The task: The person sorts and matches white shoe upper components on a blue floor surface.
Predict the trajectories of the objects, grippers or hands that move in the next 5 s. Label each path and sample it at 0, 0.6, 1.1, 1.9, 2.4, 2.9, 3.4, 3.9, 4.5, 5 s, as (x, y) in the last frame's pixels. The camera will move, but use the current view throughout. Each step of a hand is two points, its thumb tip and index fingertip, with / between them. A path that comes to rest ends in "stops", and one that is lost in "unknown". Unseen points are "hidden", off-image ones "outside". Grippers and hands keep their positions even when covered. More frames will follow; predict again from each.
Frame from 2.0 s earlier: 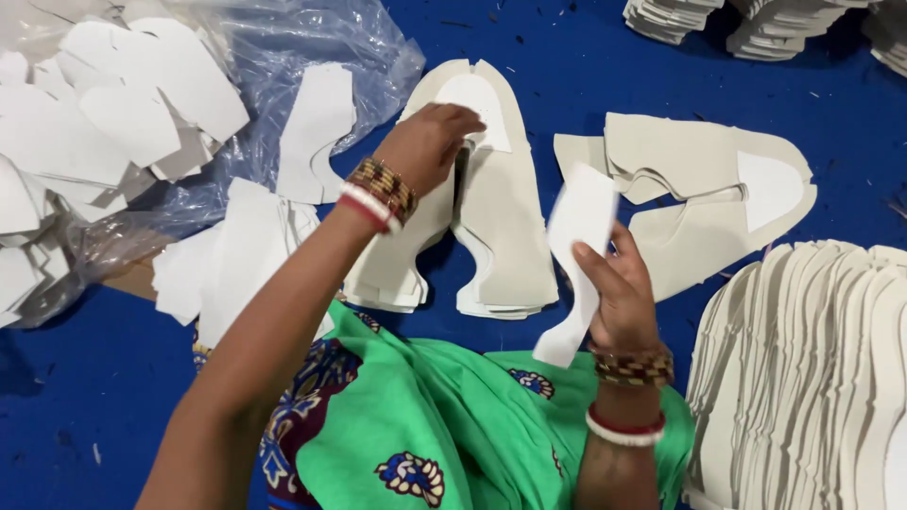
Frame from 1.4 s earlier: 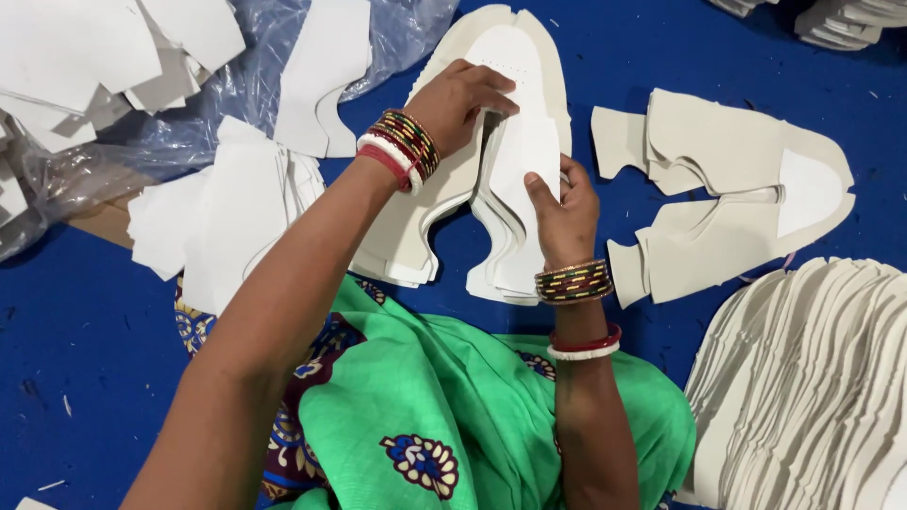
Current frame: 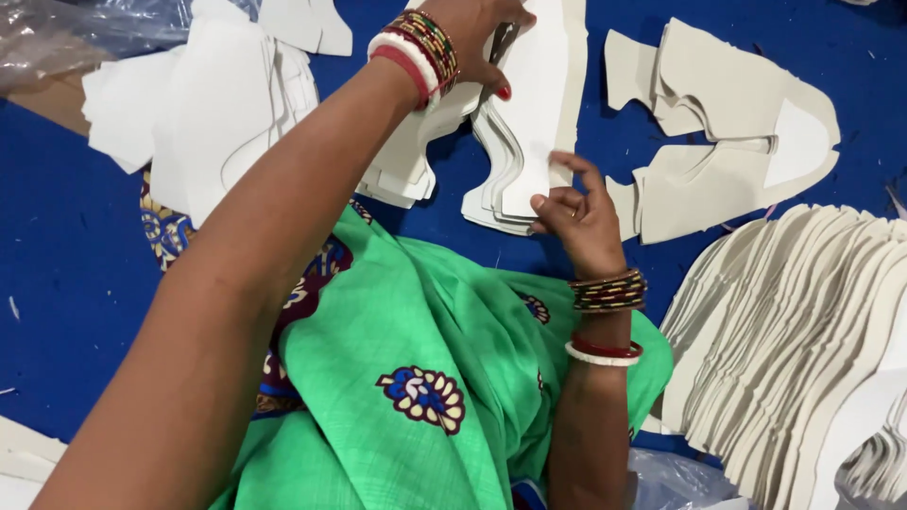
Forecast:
white curved lining piece: hidden hidden hidden hidden (235, 109) (212, 109) (206, 98) (211, 90) outside outside
left hand: (507, 94)/(527, 14) (506, 91)/(526, 11) (506, 104)/outside (248, 31)/outside (183, 112)/(171, 86) (151, 141)/(156, 121) (158, 133)/(167, 121) (176, 137)/(181, 116) (193, 156)/(208, 147) (192, 156)/(200, 149)
right hand: (533, 202)/(562, 152) (522, 198)/(537, 175) (491, 120)/(553, 57) (491, 79)/(524, 12) (468, 84)/(525, 9) (225, 236)/(186, 192) (224, 177)/(188, 136) (220, 161)/(188, 104) outside (209, 252)/(184, 149)

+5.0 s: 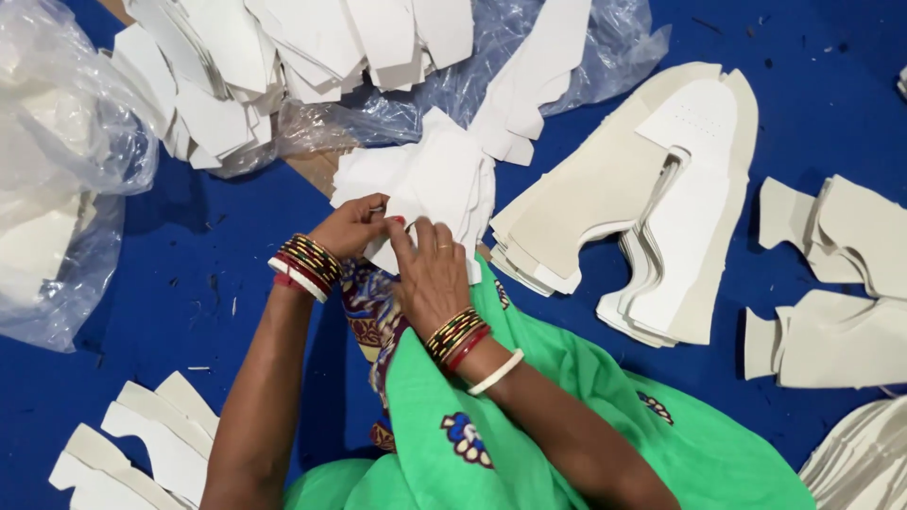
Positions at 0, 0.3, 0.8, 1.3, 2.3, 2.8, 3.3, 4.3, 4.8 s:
white curved lining piece: (432, 184) (438, 188) (433, 185) (423, 183) (526, 168) (604, 219) (620, 228) (632, 227) (647, 232)
left hand: (393, 222)/(398, 218) (402, 228)/(390, 227) (395, 221)/(386, 221) (392, 223)/(382, 222) (505, 177)/(517, 162) (590, 223)/(589, 161) (588, 237)/(597, 194) (585, 242)/(597, 193) (565, 261)/(581, 243)
right hand: (388, 292)/(400, 217) (429, 242)/(437, 235) (410, 255)/(403, 233) (419, 250)/(409, 238) (538, 317)/(535, 282) (642, 215)/(681, 174) (646, 217)/(677, 175) (616, 216)/(651, 172) (615, 204)/(653, 164)

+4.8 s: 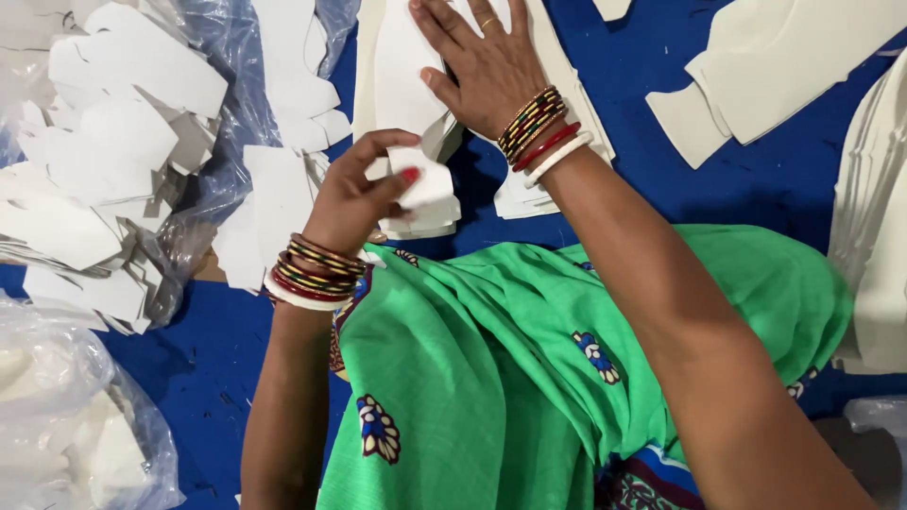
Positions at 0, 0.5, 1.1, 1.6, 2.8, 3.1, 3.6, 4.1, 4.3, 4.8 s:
beige shoe upper with white toe patch: (794, 50) (794, 50) (794, 50) (794, 50) outside hidden (405, 67) (394, 47) (395, 38) (412, 20)
left hand: (406, 174)/(409, 143) (400, 204)/(398, 188) (409, 199)/(387, 194) (465, 138)/(438, 79) (430, 105)/(387, 36) (353, 70)/(337, 2) (333, 113)/(367, 73) (398, 59)/(363, 7) (421, 11)/outside outside
right hand: (424, 70)/outside (425, 68)/outside (426, 67)/outside (456, 52)/outside outside unknown

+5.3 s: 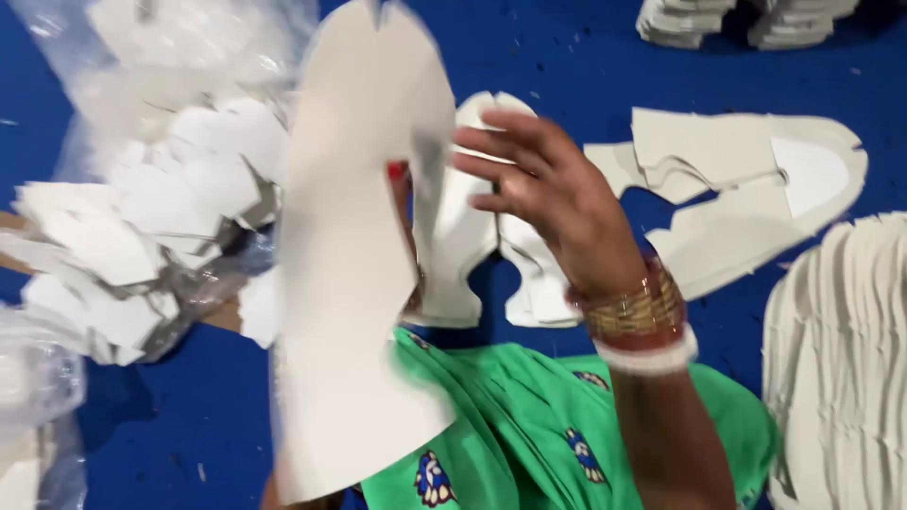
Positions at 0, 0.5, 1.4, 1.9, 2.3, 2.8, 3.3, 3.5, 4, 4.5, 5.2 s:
beige shoe upper with white toe patch: (368, 213) (431, 230) (541, 248) (481, 217) (495, 203) (491, 186) (494, 185) (516, 185) stops
white curved lining piece: hidden hidden hidden hidden hidden hidden (304, 267) (304, 267) (327, 236) (300, 239) (315, 231)
left hand: (447, 186)/(443, 137) (416, 277)/(397, 232) (498, 222)/(504, 181) (443, 213)/(423, 169) (477, 269)/(424, 171) (455, 272)/(406, 181) (432, 259)/(363, 202) (316, 285)/(281, 283) (307, 252)/(292, 256) (288, 246)/(277, 253) (382, 286)/(360, 253)
right hand: (511, 177)/(504, 114) (531, 245)/(531, 219) (630, 218)/(568, 195) (542, 225)/(559, 187) (506, 265)/(558, 172) (512, 271)/(546, 174) (494, 272)/(556, 180) (501, 247)/(567, 176) (413, 289)/(405, 281) outside (322, 234)/(342, 212)

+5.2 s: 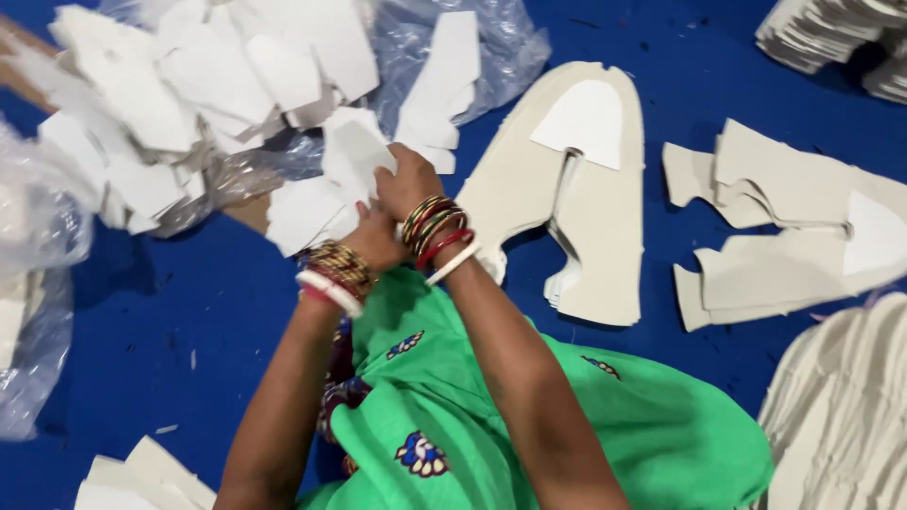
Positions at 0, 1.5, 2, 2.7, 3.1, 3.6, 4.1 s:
white curved lining piece: (359, 159) (665, 243) (630, 211) (622, 210) (620, 208) (612, 200) (616, 198)
left hand: (411, 236)/(395, 195) (564, 151)/(592, 109) (570, 146)/(606, 123) (562, 148)/(603, 137) (572, 153)/(602, 140) (583, 207)/(600, 134) (580, 198)/(600, 129)
right hand: (369, 165)/(392, 147) (680, 252)/(680, 231) (643, 210)/(662, 195) (634, 214)/(650, 197) (629, 212)/(649, 195) (622, 209)/(646, 190) (614, 270)/(651, 211)

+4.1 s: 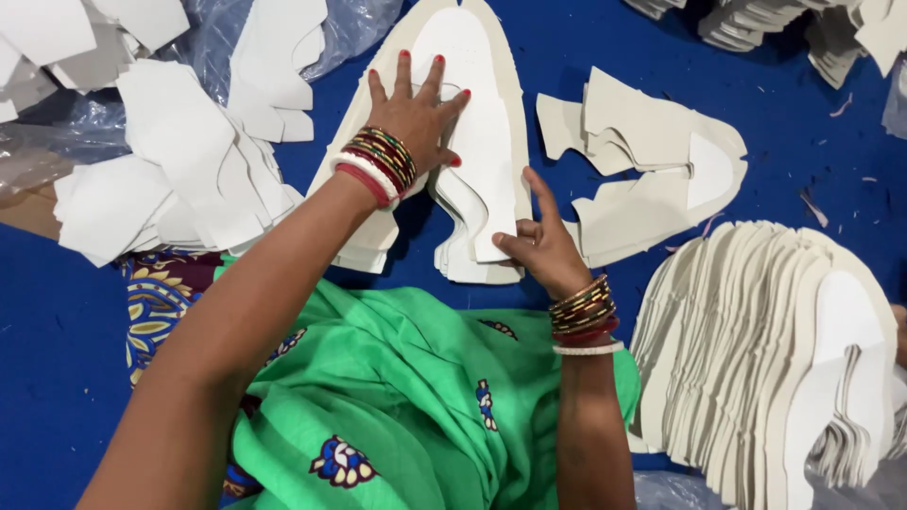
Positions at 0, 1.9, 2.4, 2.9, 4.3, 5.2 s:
beige shoe upper with white toe patch: (442, 120) (442, 120) (442, 120) (442, 120) (442, 120) (434, 146)
white curved lining piece: (489, 163) (488, 167) (488, 167) (488, 167) (488, 167) (478, 179)
left hand: (455, 164)/(467, 89) (493, 220)/(490, 123) (483, 177)/(504, 138) (444, 207)/(450, 171) (256, 95)/(213, 62) (212, 172)/(186, 140)

